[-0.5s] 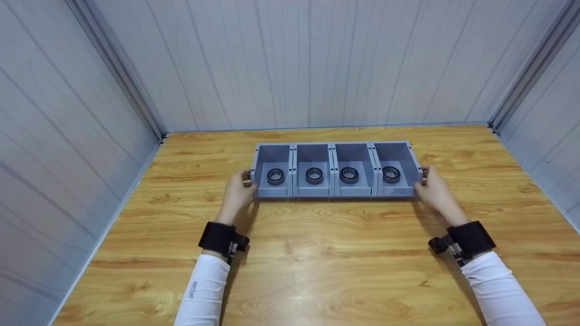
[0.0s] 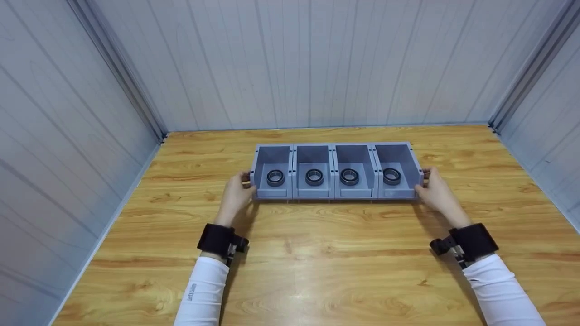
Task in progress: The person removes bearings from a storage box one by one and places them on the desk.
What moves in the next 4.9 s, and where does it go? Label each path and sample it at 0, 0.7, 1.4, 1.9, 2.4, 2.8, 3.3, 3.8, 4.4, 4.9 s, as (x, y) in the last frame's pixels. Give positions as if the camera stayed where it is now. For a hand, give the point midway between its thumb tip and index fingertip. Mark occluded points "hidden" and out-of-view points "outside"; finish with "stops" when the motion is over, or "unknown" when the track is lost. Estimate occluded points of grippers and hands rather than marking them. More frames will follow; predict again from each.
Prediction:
right hand: (416, 175) (416, 176) (417, 174) (411, 168) (400, 167) (394, 168) (389, 167) (385, 168) stops

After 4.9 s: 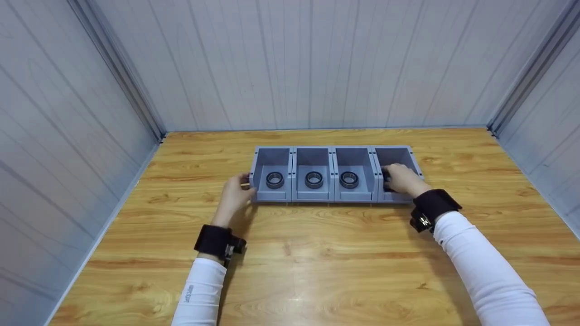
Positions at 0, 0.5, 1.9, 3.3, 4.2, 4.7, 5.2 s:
black and silver ring bearing: (389, 177) (388, 178) (390, 176) (391, 171) (391, 167) stops

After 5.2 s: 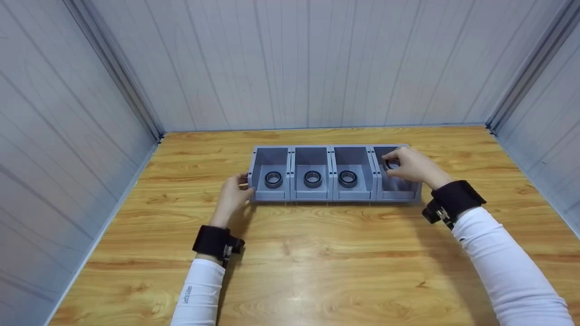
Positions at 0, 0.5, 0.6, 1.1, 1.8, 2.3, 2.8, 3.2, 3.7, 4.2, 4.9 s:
black and silver ring bearing: (392, 164) (393, 163) (393, 163) (395, 163) (397, 165) (400, 167) (401, 171) (403, 175) (405, 185) (409, 193) (412, 206)
right hand: (381, 164) (381, 163) (381, 164) (382, 165) (385, 167) (388, 169) (389, 174) (388, 176) (391, 186) (394, 195) (398, 208)

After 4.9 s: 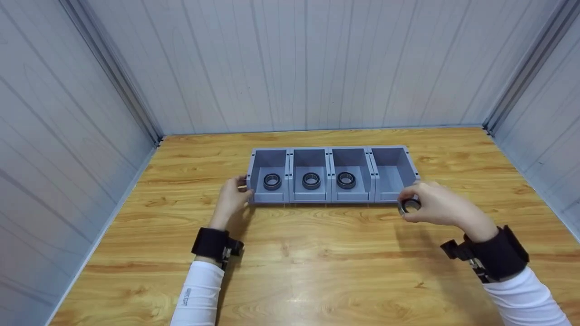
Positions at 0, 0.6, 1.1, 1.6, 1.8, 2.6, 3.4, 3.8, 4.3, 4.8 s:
black and silver ring bearing: (411, 206) (412, 216) (414, 225) (414, 234) (413, 237) (410, 247) stops
right hand: (396, 209) (398, 219) (400, 228) (402, 237) (401, 242) (398, 252) stops

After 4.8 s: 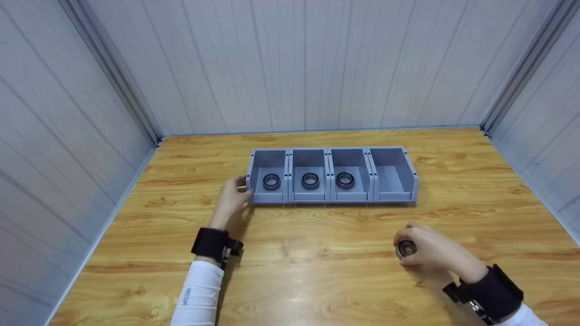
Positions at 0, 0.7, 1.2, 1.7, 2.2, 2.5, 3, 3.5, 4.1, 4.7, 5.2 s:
right hand: (394, 256) (393, 255) (395, 248) (391, 238) (388, 223) (387, 215) (383, 204) (375, 196) (365, 184) (357, 176) (352, 172)

